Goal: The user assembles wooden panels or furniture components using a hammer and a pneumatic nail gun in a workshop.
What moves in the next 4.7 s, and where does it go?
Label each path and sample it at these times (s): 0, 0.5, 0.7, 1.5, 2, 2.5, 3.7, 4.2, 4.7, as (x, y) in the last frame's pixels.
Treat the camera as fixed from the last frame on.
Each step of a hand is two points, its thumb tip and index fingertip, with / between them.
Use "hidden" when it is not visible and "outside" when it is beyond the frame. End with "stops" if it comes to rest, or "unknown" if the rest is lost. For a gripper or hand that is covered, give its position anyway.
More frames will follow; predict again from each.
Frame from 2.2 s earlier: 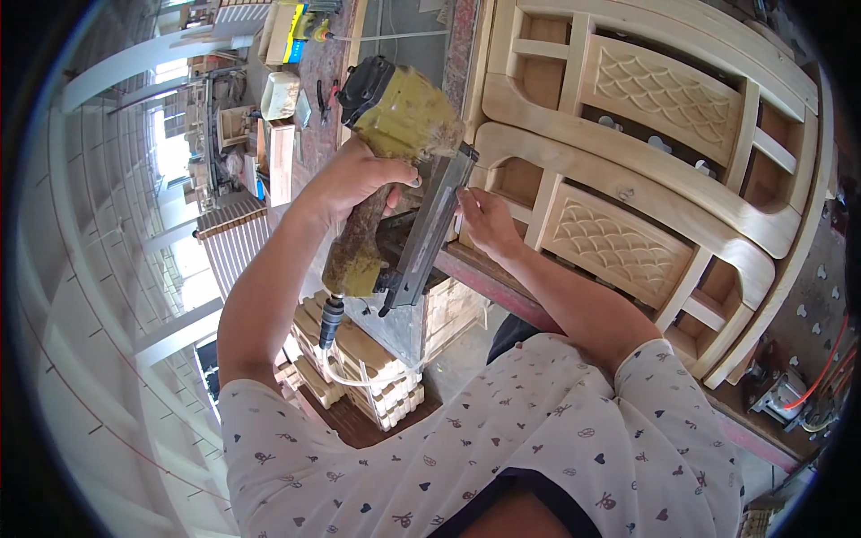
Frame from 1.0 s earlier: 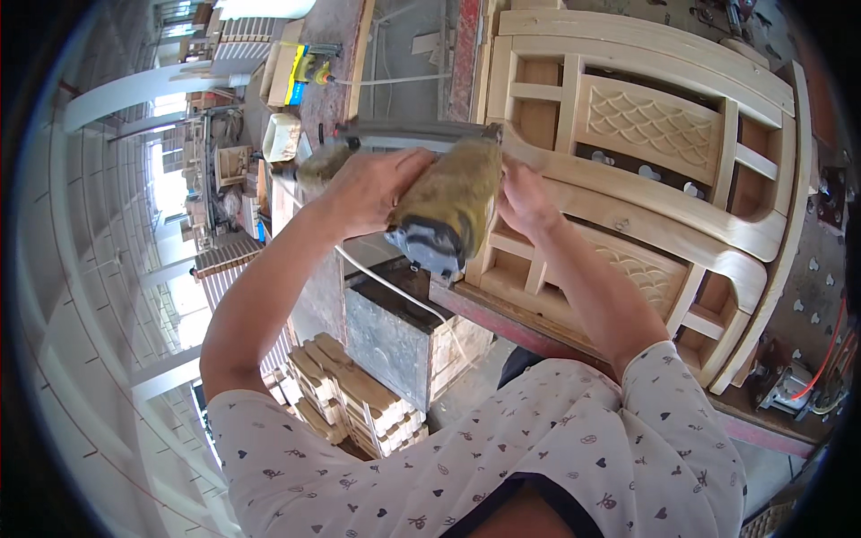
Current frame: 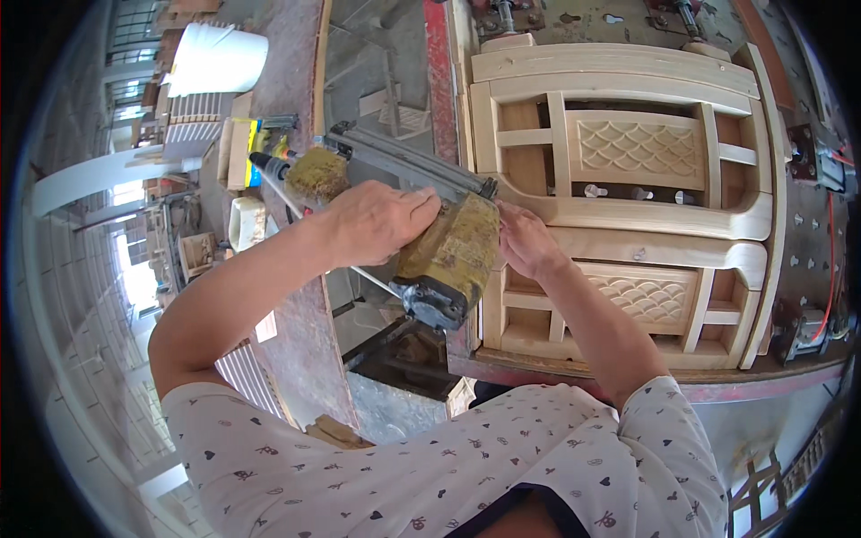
yellow pneumatic nail gun: (430, 226) (424, 231) (421, 226) (394, 121) (401, 112) (444, 130) (470, 151) (502, 145) (472, 114)
left hand: (402, 226)/(430, 200) (407, 221)/(412, 213) (398, 222)/(416, 205) (387, 89)/(397, 91) (407, 93)/(413, 103) (454, 155)/(451, 157) (479, 148)/(480, 164) (504, 159)/(500, 166) (468, 169)/(468, 154)
right hand: (493, 204)/(474, 210) (488, 207)/(467, 210) (487, 202)/(465, 208) (768, 183)/(771, 191) (769, 191)/(776, 208) (767, 186)/(773, 205) (769, 187)/(770, 203) (773, 194)/(771, 209) (772, 196)/(771, 208)

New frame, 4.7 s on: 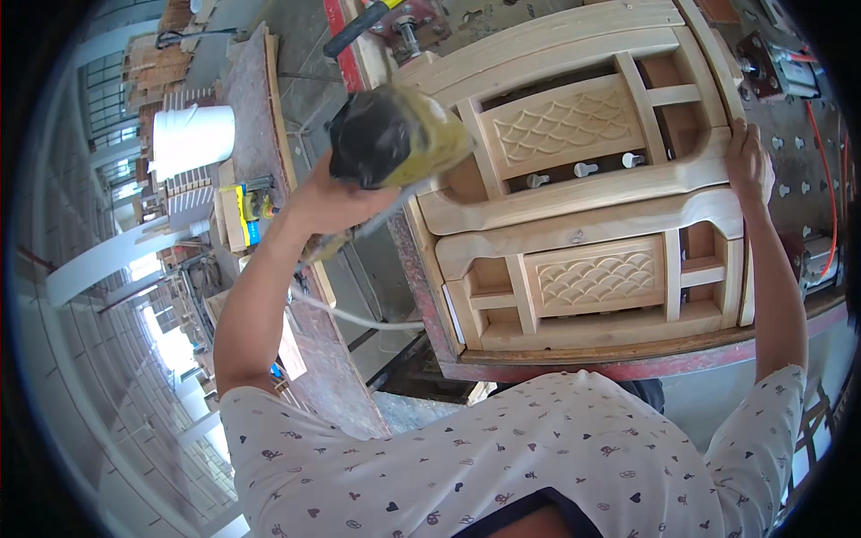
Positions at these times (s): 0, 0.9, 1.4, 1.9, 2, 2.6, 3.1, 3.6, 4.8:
yellow pneumatic nail gun: (383, 155) (484, 85) (582, 83) (601, 65) (598, 74) (600, 80) (627, 56) (636, 14) (692, 12)
left hand: (390, 205)/(392, 189) (472, 133)/(487, 93) (564, 108)/(578, 81) (605, 96)/(585, 88) (593, 109)/(566, 108) (594, 113)/(564, 124) (627, 96)/(604, 103) (647, 48)/(629, 48) (707, 33)/(699, 30)

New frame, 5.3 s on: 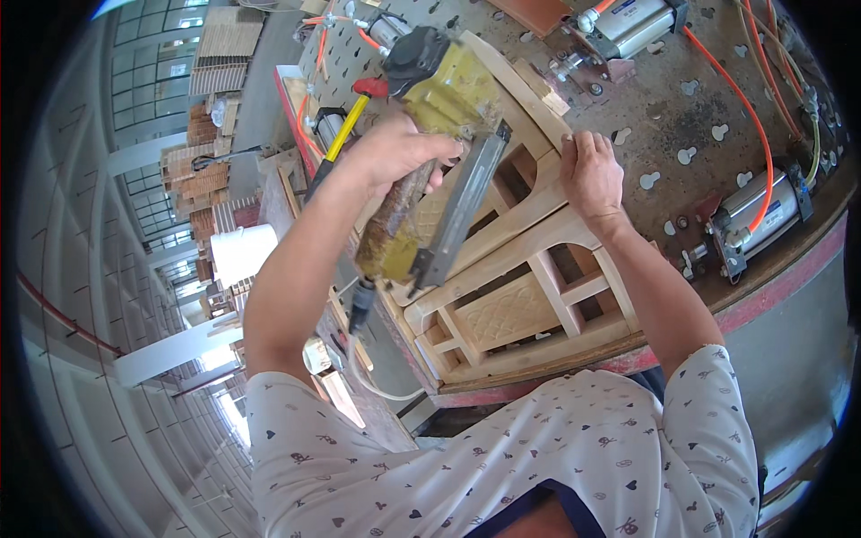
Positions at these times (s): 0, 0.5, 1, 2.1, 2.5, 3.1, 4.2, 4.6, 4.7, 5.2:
yellow pneumatic nail gun: (433, 141) (449, 192) (448, 198) (501, 237) (511, 232) (485, 237) (504, 261) (570, 386) (580, 404) (577, 438)
left hand: (454, 153)/(452, 150) (439, 174)/(447, 176) (440, 182)/(449, 183) (485, 258)/(499, 221) (489, 257)/(504, 218) (502, 273)/(507, 261) (522, 298)/(526, 294) (535, 411)/(543, 394) (551, 426)/(561, 407) (460, 390)/(450, 373)
right hand: (569, 143)/(576, 147) (533, 201)/(543, 218) (530, 208)/(542, 228) (554, 188)/(531, 195) (560, 186)/(537, 196) (554, 269)/(541, 286) (570, 279)/(557, 294) (599, 316)/(574, 342) (603, 330)/(586, 350) (600, 407)/(583, 391)

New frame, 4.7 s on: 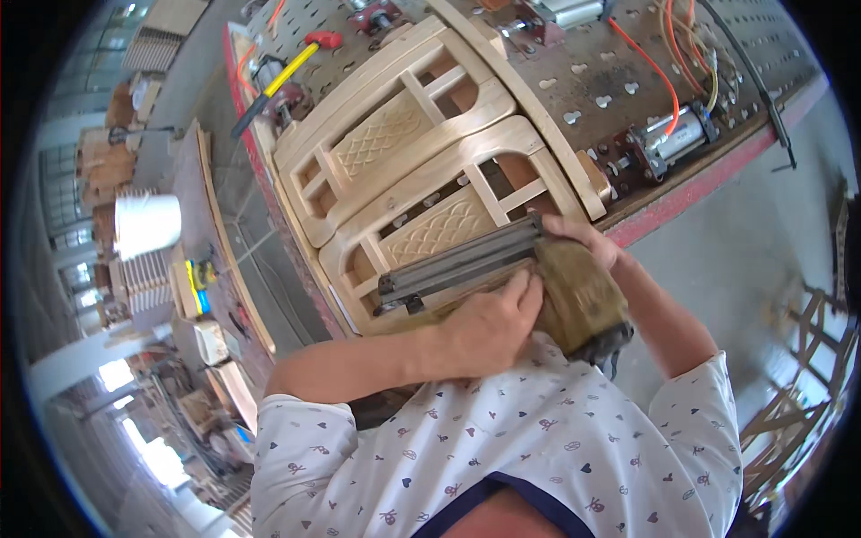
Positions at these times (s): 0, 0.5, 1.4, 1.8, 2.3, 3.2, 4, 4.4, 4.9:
yellow pneumatic nail gun: (545, 293) (553, 330) (436, 348) (371, 363) (348, 368) (346, 372) (337, 383) (403, 373) (492, 361)
silver strip of nails: hidden hidden hidden (250, 369) (250, 369) (251, 372) (297, 351) (361, 321) (434, 318)
left hand: (520, 321)/(526, 296) (398, 307)/(385, 289) (279, 364)/(284, 360) (259, 358)/(260, 360) (264, 374)/(260, 375) (261, 378)/(258, 379) (300, 346)/(294, 344) (357, 335)/(349, 329) (326, 376)/(327, 372)
right hand: (552, 216)/(537, 240) (576, 269)/(549, 268) (440, 289)/(422, 289) (365, 324)/(367, 320) (330, 333)/(339, 325) (331, 338)/(336, 330) (324, 346)/(323, 343) (395, 329)/(388, 327) (499, 310)/(478, 312)

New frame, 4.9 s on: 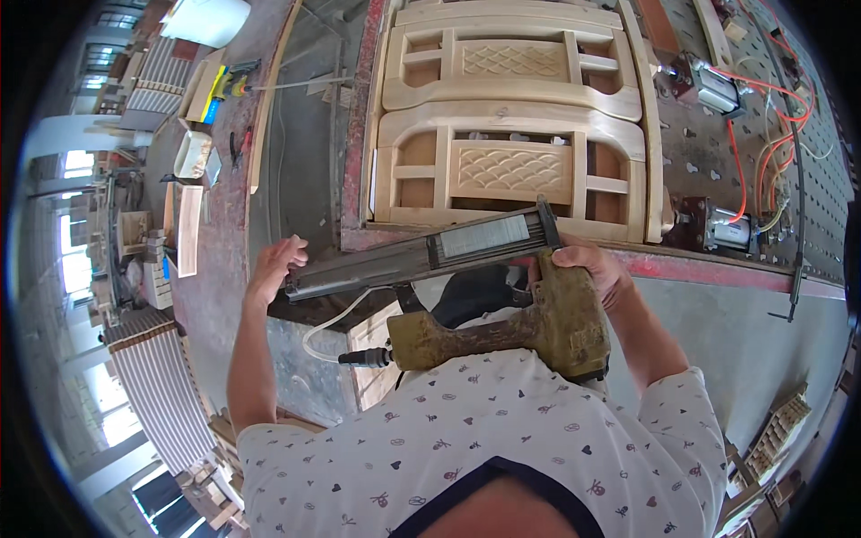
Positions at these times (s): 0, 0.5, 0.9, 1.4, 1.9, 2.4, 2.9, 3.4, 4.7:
yellow pneumatic nail gun: (511, 309) (502, 296) (490, 285) (505, 278) (540, 252) (519, 144) (527, 174) (554, 127) (562, 169)
silver strip of nails: (484, 235) (493, 215) (497, 197) hidden hidden hidden hidden hidden hidden
left hand: (311, 239)/(312, 236) (296, 241)/(300, 242) (324, 198)/(335, 198) (405, 174)/(416, 173) (515, 291)/(544, 233) (528, 174)/(526, 142) (518, 191)/(546, 157) (553, 153)/(550, 142) (561, 186)/(552, 186)
right hand: (559, 260)/(531, 253) (560, 248)/(526, 232) (551, 235)/(523, 219) (564, 228)/(540, 221) (570, 200)/(556, 212) (567, 170)/(543, 168) (562, 167)/(544, 158) (601, 190)/(587, 179) (589, 217)/(572, 202)

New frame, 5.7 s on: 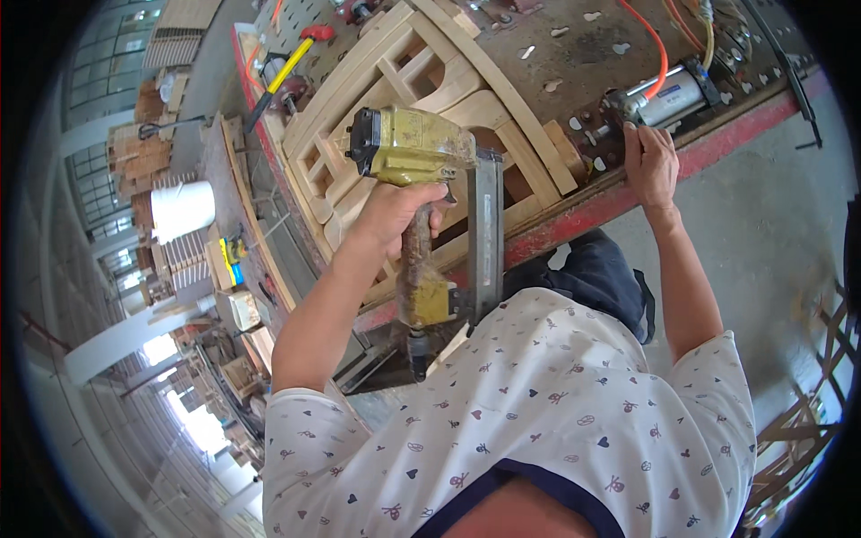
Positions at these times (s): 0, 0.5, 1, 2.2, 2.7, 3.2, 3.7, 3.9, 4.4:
yellow pneumatic nail gun: (430, 195) (439, 215) (509, 189) (318, 299) (326, 297) (326, 281) (337, 269) (323, 256) (327, 302)
left hand: (440, 192)/(442, 190) (451, 217)/(454, 214) (504, 224)/(490, 220) (327, 303)/(329, 301) (335, 304)/(337, 300) (323, 288)/(318, 277) (331, 276)/(326, 264) (320, 277)/(320, 267) (329, 301)/(332, 294)
right hand: (629, 132)/(638, 149) (622, 133)/(630, 147) (621, 133)/(629, 145) (546, 180)/(546, 182) (480, 221)/(491, 230) stops

